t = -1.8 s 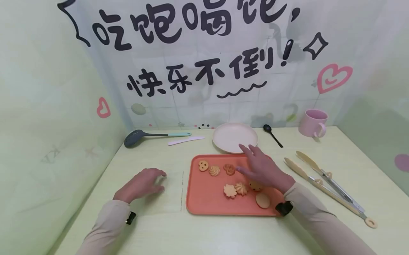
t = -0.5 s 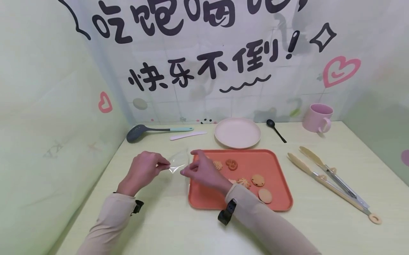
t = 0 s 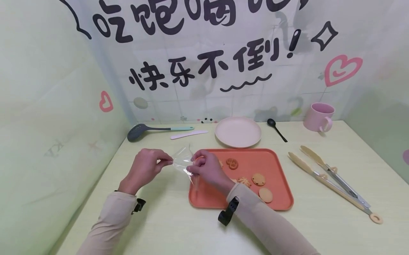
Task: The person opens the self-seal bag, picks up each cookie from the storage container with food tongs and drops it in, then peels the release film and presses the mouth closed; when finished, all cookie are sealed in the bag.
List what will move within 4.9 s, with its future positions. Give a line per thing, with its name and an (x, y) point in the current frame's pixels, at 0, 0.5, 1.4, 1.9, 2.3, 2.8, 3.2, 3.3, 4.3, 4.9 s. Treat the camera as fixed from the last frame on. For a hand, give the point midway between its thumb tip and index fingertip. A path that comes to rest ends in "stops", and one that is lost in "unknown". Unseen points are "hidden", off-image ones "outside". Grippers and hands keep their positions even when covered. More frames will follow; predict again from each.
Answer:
clear self-seal bag: (184, 167) (186, 168) (181, 162) (180, 158) (179, 157) (188, 163) (188, 153) (189, 153) (181, 163) (180, 163)
left hand: (172, 162) (177, 165) (172, 154) (172, 158) (161, 156) (186, 167) (175, 160) (174, 159) (170, 162) (167, 161)
right hand: (189, 165) (186, 167) (185, 164) (186, 165) (198, 154) (193, 156) (200, 158) (200, 159) (192, 172) (199, 162)

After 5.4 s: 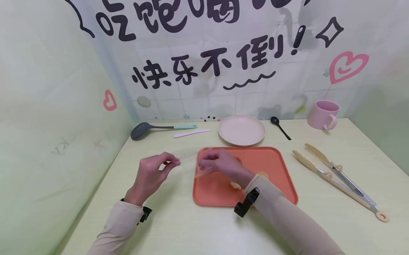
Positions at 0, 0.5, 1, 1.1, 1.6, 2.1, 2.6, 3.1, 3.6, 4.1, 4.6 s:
clear self-seal bag: (187, 165) (188, 166) (186, 169) (186, 169) (186, 168) (180, 169) (180, 168) (183, 171) stops
food tongs with beige tips: (339, 180) (339, 180) (339, 180) (339, 180) (339, 180) (333, 173) (322, 165) (312, 168) (308, 167) (306, 165) (305, 165)
left hand: (178, 165) (178, 165) (179, 168) (179, 169) (175, 166) (169, 166) (168, 165) (173, 166) stops
right hand: (200, 163) (201, 164) (201, 167) (203, 167) (287, 160) (329, 169) (311, 167) (298, 173) stops

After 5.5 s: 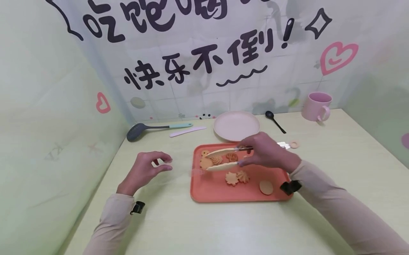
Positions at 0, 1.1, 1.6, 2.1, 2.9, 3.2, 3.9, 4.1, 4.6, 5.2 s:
clear self-seal bag: (179, 170) (174, 171) (172, 170) (172, 170) (171, 172) (171, 173) stops
food tongs with beige tips: (243, 154) (201, 163) (196, 165) (227, 156) (231, 152) (232, 153) (219, 164) (211, 167) (196, 169) (190, 172)
round chocolate-chip cookie: (206, 164) (171, 170) (166, 177) stops
round cookie with cut-out holes: (205, 154) (205, 154) (205, 154) (205, 154) (205, 154) (205, 154) (187, 168) (180, 173) (166, 175) (157, 180)
left hand: (172, 166) (163, 167) (159, 168) (158, 167) (158, 171) (159, 172) stops
right hand: (238, 160) (197, 168) (194, 171) (221, 163) (228, 156) (230, 155) (215, 169) (209, 173) (193, 176) (187, 178)

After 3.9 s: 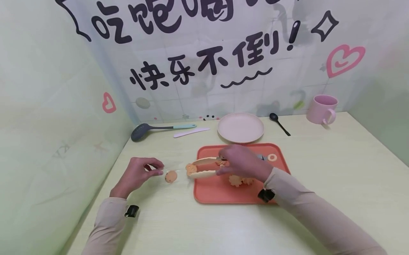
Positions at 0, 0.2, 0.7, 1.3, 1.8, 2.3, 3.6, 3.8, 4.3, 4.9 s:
food tongs with beige tips: (224, 165) (215, 168) (200, 170) (194, 173) (233, 165) (252, 159) (220, 170) (211, 171) (197, 172) (186, 174)
round cookie with cut-out holes: (191, 169) (184, 174) (171, 175) (161, 180) (158, 182) stops
swirl cookie: (220, 161) (220, 161) (220, 161) (220, 161) (220, 161) (220, 161) (188, 174) (179, 176) (167, 176) (158, 179)
right hand: (219, 170) (213, 174) (197, 176) (191, 179) (228, 171) (247, 164) (215, 174) (207, 178) (192, 178) (181, 178)

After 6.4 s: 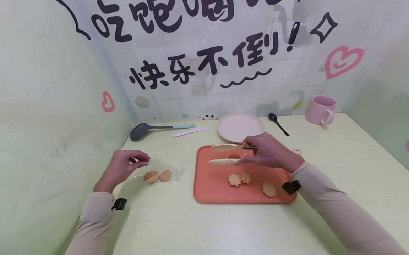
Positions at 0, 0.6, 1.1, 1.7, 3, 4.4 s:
clear self-seal bag: (163, 172) (170, 173) (174, 174) stops
food tongs with beige tips: (248, 153) (270, 155) (260, 156) (215, 165) (193, 168) (254, 170)
brown pretzel-shaped cookie: (235, 157) (235, 157) (222, 161) (182, 170) (163, 169) (162, 173)
left hand: (148, 164) (158, 168) (164, 170) stops
right hand: (243, 158) (268, 159) (258, 162) (213, 171) (191, 172) (250, 175)

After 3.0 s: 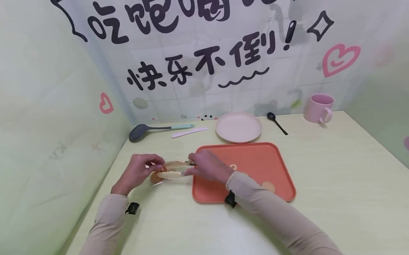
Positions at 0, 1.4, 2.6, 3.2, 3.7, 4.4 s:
food tongs with beige tips: (191, 168) (252, 169) (256, 167) (220, 165) (213, 164) (200, 166)
flower-shaped cookie: (233, 180) (233, 180) (222, 174) (190, 169) (185, 170) (171, 170)
right hand: (189, 173) (248, 175) (252, 173) (216, 171) (212, 171) (199, 172)

